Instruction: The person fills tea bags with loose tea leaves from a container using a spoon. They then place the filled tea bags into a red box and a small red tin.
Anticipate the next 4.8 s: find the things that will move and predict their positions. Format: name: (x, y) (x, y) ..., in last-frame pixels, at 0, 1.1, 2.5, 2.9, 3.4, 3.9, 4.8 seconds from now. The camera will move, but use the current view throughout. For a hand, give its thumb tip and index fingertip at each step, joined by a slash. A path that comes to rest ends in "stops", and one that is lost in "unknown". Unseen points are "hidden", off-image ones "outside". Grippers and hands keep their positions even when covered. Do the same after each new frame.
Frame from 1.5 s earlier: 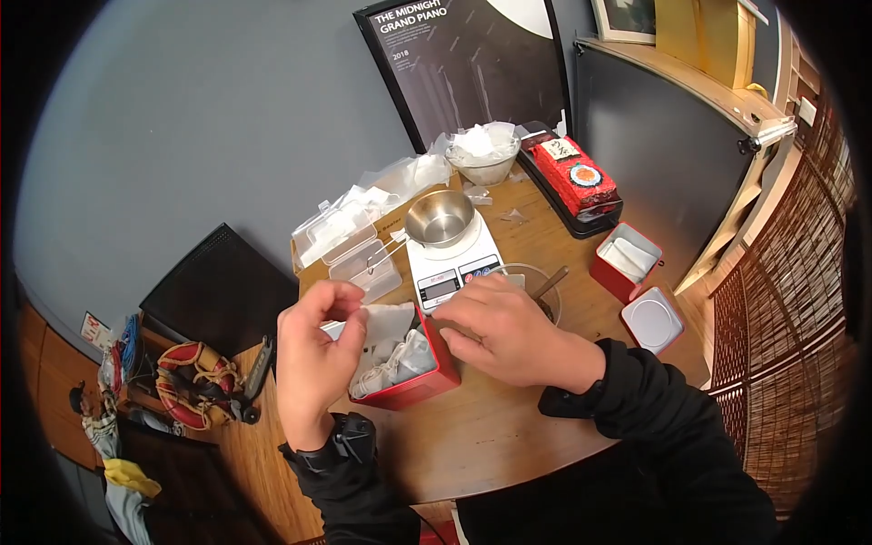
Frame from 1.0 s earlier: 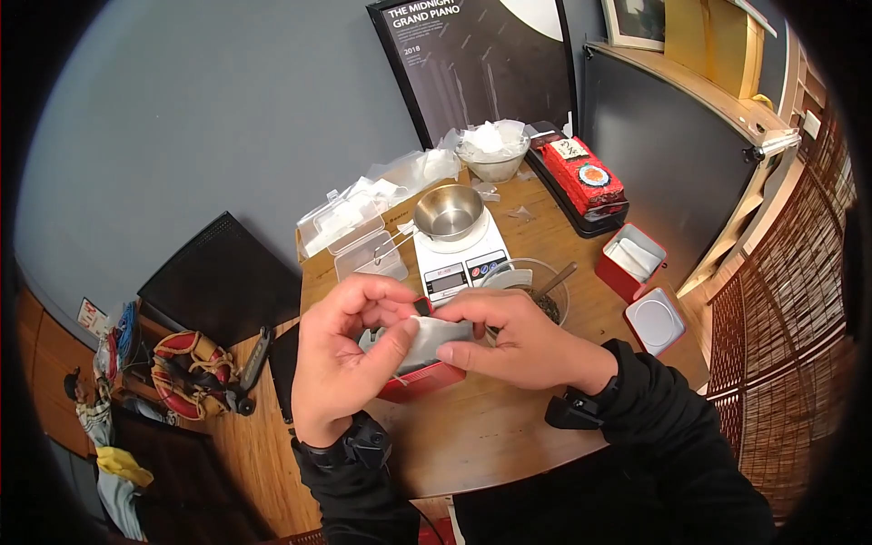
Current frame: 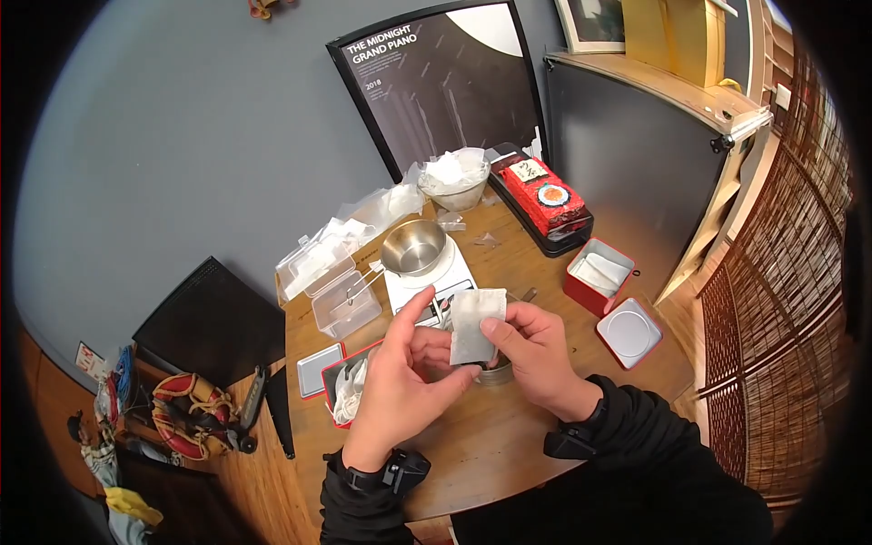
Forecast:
white tea bag: (477, 324) (483, 335) (481, 331) (480, 328) (503, 344) (612, 252) (593, 268)
left hand: (474, 366)/(433, 292) (471, 344)/(466, 339) (452, 339)/(445, 318) (451, 339)/(441, 318) (446, 339)/(433, 319) (450, 341)/(436, 321) (375, 330)/(369, 320)
right hand: (486, 323)/(478, 326) (507, 349)/(499, 331) (501, 320)/(498, 313) (503, 324)/(502, 318) (519, 333)/(516, 328) (635, 251)/(631, 243) (608, 281)/(600, 278)

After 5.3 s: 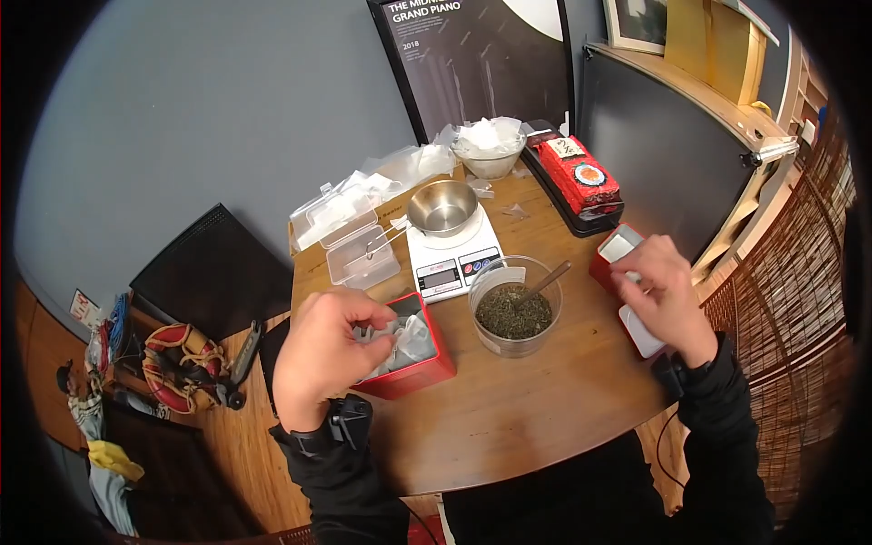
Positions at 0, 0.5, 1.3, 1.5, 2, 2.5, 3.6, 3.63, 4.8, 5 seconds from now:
white tea bag: hidden hidden (451, 319) (458, 315) (528, 271) (537, 285) (518, 293) (518, 293) (524, 309) (525, 303)
left hand: (379, 337)/(379, 318) (407, 326)/(407, 306) (422, 303)/(414, 283) (429, 300)/(422, 276) (458, 316)/(448, 257) (472, 322)/(467, 264) (514, 338)/(525, 299) stops
right hand: (631, 274)/(628, 267) (493, 317)/(494, 313) (467, 352)/(463, 316) (479, 339)/(469, 319) (558, 282)/(548, 266) (551, 285)/(548, 272) (539, 302)/(531, 287) (538, 303)/(531, 287) (540, 302)/(540, 293) (539, 303)/(538, 294)

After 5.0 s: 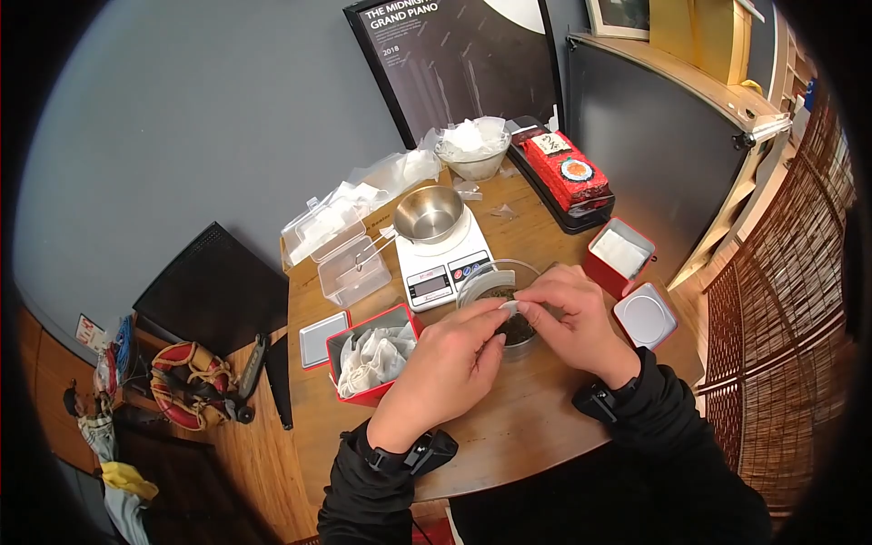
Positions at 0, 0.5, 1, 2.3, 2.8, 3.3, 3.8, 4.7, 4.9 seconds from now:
white tea bag: (510, 309) (522, 304) (531, 287) (512, 296) (583, 242) (619, 250) (614, 251) stops
left hand: (500, 342)/(508, 312) (474, 324)/(485, 301) (473, 323)/(478, 298) (485, 334)/(473, 273) (476, 331)/(464, 268) (474, 333)/(465, 270) (445, 320)/(431, 263) (417, 314)/(402, 255) (402, 311)/(386, 252)
right hand: (525, 309)/(524, 300) (534, 296)/(533, 289) (548, 280)/(547, 277) (540, 323)/(539, 314) (603, 275)/(604, 267) (639, 257)/(640, 255) (632, 264)/(627, 263) (599, 283)/(611, 254) (625, 260)/(629, 241)

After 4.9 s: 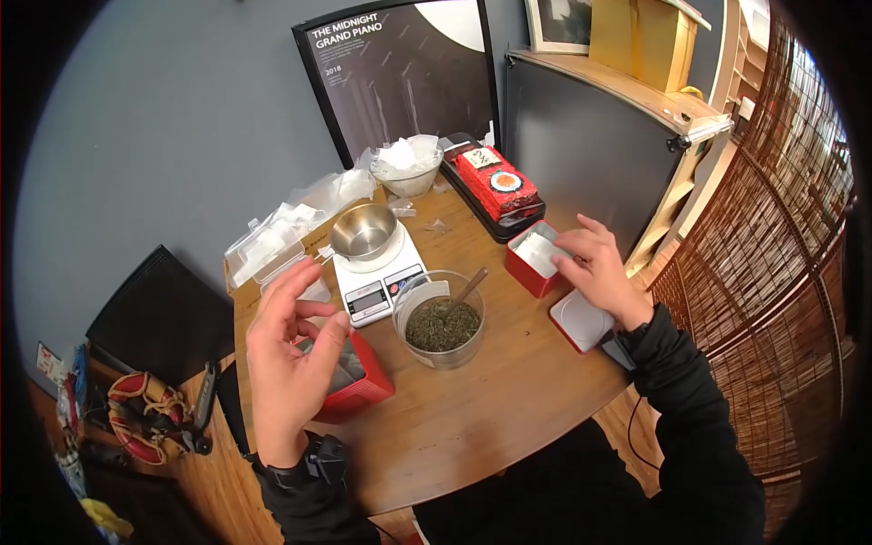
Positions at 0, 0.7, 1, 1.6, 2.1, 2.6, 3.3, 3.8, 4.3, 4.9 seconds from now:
white tea bag: hidden hidden hidden (319, 363) (312, 356) (369, 365) (490, 371) (472, 367) (463, 327) (460, 288)
left hand: (338, 322)/(320, 266) (263, 313)/(243, 274) (289, 367)/(283, 353) (303, 373)/(299, 366) (295, 358)/(295, 358) (335, 370)/(332, 368) (477, 393)/(467, 373) (466, 382)/(453, 363) (451, 341)/(442, 334) (435, 287)/(437, 288)
right hand: (555, 263)/(559, 245) (568, 344)/(580, 297) (567, 343)/(573, 309) (492, 372)/(496, 351) (501, 363)/(503, 351) (404, 386)/(390, 351) (515, 380)/(496, 365) (495, 374)/(481, 360) (487, 339)/(474, 320) (474, 321)/(488, 273)

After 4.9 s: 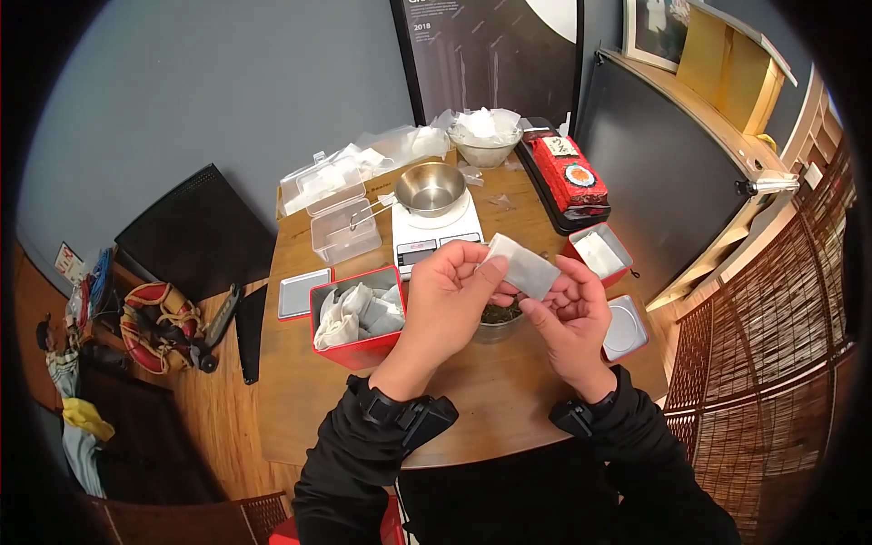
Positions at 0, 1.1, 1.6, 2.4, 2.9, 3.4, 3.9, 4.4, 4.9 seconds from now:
white tea bag: (523, 267) (502, 275) (497, 276) (499, 289) (501, 277) (499, 276) (503, 269) (518, 259) (618, 218)
left hand: (502, 259)/(503, 261) (457, 276)/(459, 247) (472, 279)/(470, 248) (499, 302)/(487, 282) (495, 294)/(485, 292) (496, 295)/(490, 291) (486, 306)/(475, 266) (477, 304)/(461, 247) (475, 304)/(459, 246)
right hand: (527, 302)/(552, 259) (519, 274)/(511, 250) (517, 276)/(508, 257) (526, 290)/(510, 274) (519, 289)/(527, 276) (516, 283)/(518, 276) (527, 267)/(530, 262) (553, 250)/(552, 248) (645, 228)/(641, 226)

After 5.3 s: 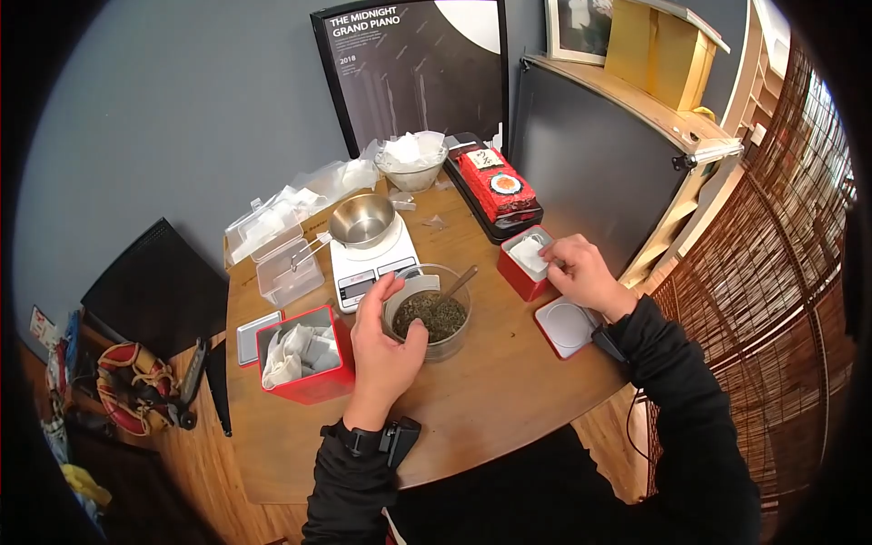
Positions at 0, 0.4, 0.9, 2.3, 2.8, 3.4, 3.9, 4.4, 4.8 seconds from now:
white tea bag: hidden hidden hidden (291, 331) (358, 328) (419, 291) (424, 297) (441, 295) (438, 304)
right hand: (557, 264)/(554, 260) (561, 258)/(557, 258) (527, 289)/(534, 262) (465, 348)/(468, 340) (384, 346)/(379, 307) (442, 307)/(430, 290) (443, 315)/(436, 298) (454, 295)/(454, 277) (443, 294)/(446, 296)

